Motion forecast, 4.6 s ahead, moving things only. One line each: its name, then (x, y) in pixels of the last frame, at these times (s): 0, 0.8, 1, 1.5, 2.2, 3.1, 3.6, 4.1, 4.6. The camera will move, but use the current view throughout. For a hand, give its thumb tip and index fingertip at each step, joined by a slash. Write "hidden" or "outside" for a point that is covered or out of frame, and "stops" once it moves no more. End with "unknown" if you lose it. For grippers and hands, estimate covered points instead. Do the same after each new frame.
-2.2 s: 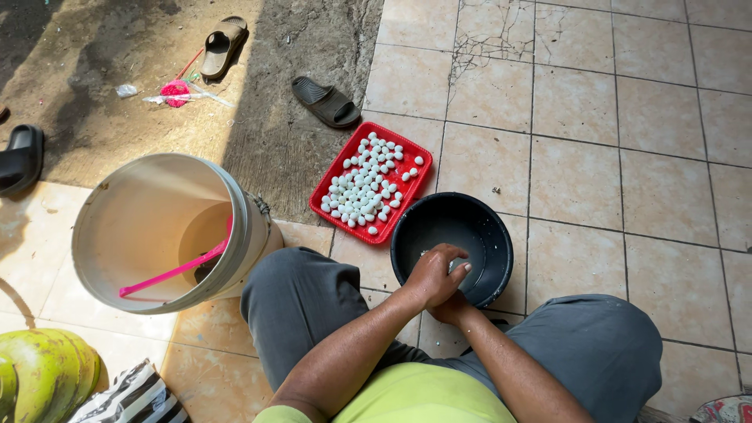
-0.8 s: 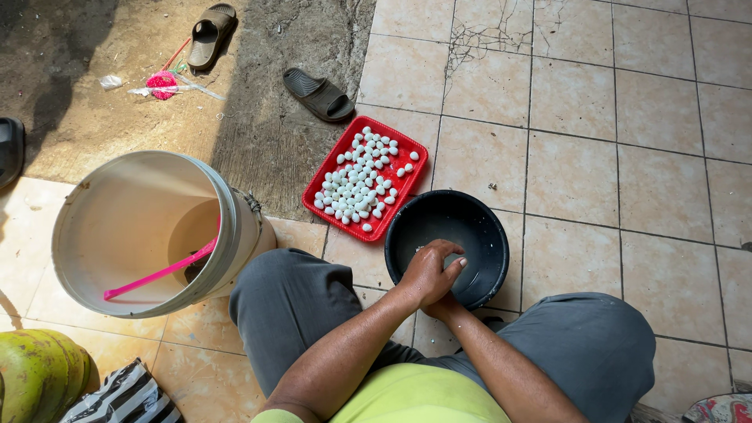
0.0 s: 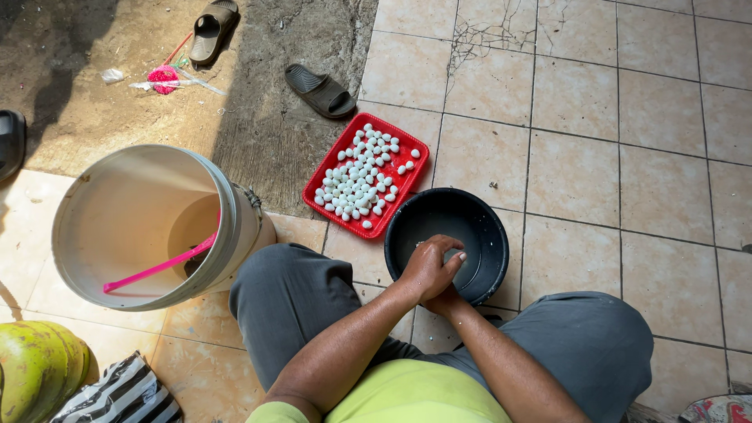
left hand: (460, 256)/(459, 248) (454, 241)/(455, 228) (452, 239)/(453, 230) (455, 244)/(457, 225) (451, 243)/(454, 226) (447, 239)/(454, 231) (452, 247)/(457, 236) (449, 244)/(457, 236) (451, 249)/(447, 234)
right hand: (403, 279)/(403, 256) (467, 233)/(459, 228) (462, 238)/(457, 228) (470, 234)/(466, 229) (462, 240)/(464, 230) (471, 240)/(468, 234) (466, 241)/(469, 236) (472, 240)/(473, 236) (463, 243)/(463, 234)

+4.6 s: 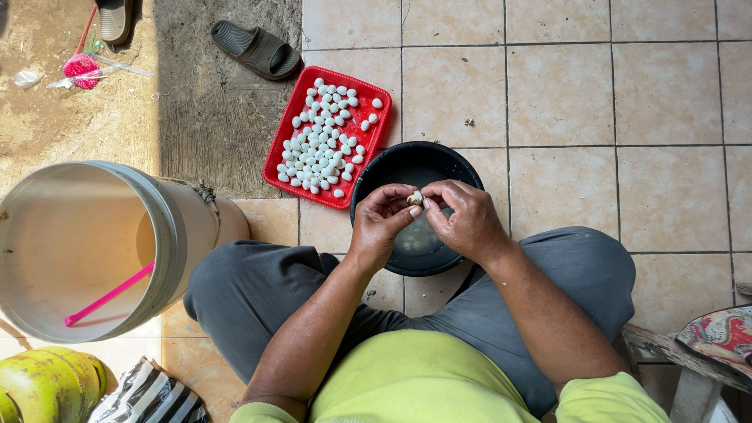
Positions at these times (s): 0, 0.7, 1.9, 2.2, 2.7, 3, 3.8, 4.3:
left hand: (417, 210)/(412, 192) (420, 215)/(413, 199) (415, 206)/(412, 194) (418, 211)/(413, 195) (409, 202)/(417, 190) (400, 195)/(411, 185) (414, 204)/(416, 194) (418, 208)/(414, 193)
right hand: (427, 203)/(425, 193) (426, 203)/(426, 195) (426, 205)/(424, 194) (426, 203)/(426, 196) (432, 201)/(432, 195) (438, 187)/(437, 179) (430, 204)/(428, 193) (429, 202)/(428, 193)

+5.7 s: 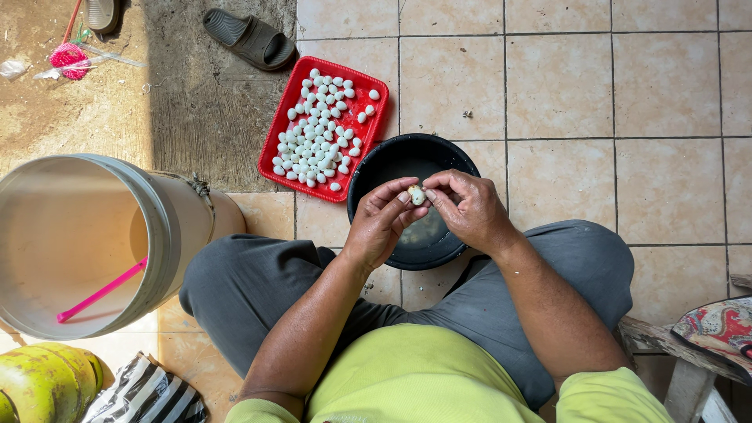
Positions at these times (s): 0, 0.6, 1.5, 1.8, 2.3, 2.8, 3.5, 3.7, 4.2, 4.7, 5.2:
left hand: (405, 193)/(416, 182) (413, 198)/(418, 179) (417, 199)/(416, 183) (419, 204)/(417, 187) (417, 202)/(425, 186) (422, 209)/(424, 191) (423, 208)/(425, 193) (424, 209)/(426, 194) (416, 202)/(427, 186) (410, 196)/(418, 183) (409, 195)/(420, 184)
right hand: (428, 191)/(428, 184) (440, 175)/(444, 166) (430, 192)/(426, 181) (428, 194)/(426, 185) (446, 178)/(442, 175) (431, 198)/(429, 189) (430, 203)/(429, 192) (430, 202)/(428, 192) (437, 192)/(435, 187) (444, 187)/(430, 183) (426, 193)/(423, 185)

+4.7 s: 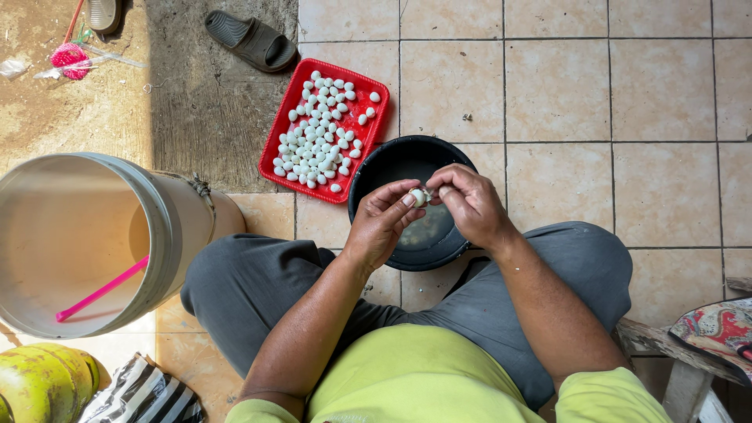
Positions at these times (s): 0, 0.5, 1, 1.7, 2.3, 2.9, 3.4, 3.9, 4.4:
left hand: (409, 197)/(417, 184) (408, 196)/(419, 185) (410, 198)/(419, 191) (414, 198)/(424, 190) (404, 193)/(412, 184) (410, 199)/(401, 189) (411, 199)/(407, 188) (403, 188)/(412, 174) (400, 192)/(412, 173)
right hand: (443, 187)/(429, 184) (425, 194)/(422, 186) (430, 193)/(425, 188) (429, 194)/(430, 189) (445, 175)/(442, 172) (422, 196)/(419, 187) (428, 192)/(427, 183) (443, 182)/(435, 178) (457, 168)/(454, 161)

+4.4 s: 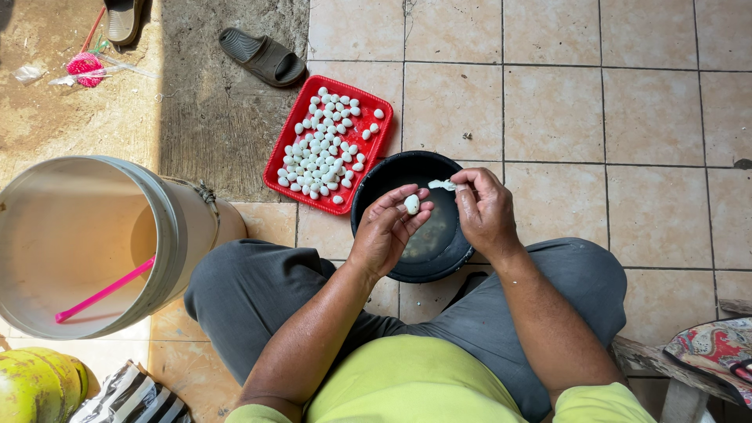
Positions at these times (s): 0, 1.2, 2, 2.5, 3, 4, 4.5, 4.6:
quail egg: (411, 204) (410, 202) hidden hidden (401, 182) (350, 147) hidden hidden
left hand: (404, 205)/(415, 187) (407, 193)/(413, 191) (407, 226)/(406, 219) (415, 227)/(417, 217) (424, 207)/(426, 198) (363, 126)/(346, 120) (395, 176)/(383, 158) (376, 194)/(353, 182)
right hand: (460, 183)/(456, 178) (442, 183)/(440, 186) (414, 212)/(410, 207) (412, 208)/(413, 207) (416, 217)/(410, 202) (405, 228)/(407, 218) (379, 239)/(372, 237) (378, 228)/(372, 224)

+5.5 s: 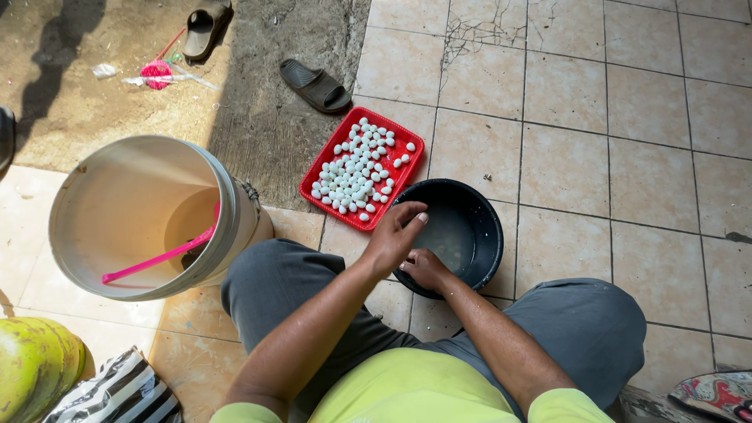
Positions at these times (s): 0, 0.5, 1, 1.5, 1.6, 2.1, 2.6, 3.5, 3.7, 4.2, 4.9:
quail egg: hidden hidden hidden hidden (436, 213) (445, 219) (439, 222) (441, 227) (435, 222) (444, 231) (446, 230)
left hand: (423, 218)/(424, 206) (427, 222)/(400, 218) (423, 201)/(414, 192) (418, 202)/(415, 194) (416, 198)/(417, 191) (442, 225)/(444, 214) (435, 226)/(435, 215) (437, 233)/(439, 220) (428, 222)/(436, 213) (441, 238)/(441, 225) (437, 230)/(445, 219)
right hand: (390, 259)/(391, 257) (401, 269)/(398, 270) (390, 260)/(390, 248) (402, 241)/(400, 235) (441, 214)/(438, 207) (451, 225)/(449, 220) (445, 226)/(448, 216) (454, 225)/(458, 216) (474, 220)/(463, 216) (457, 234)/(455, 221) (458, 229)/(461, 225)

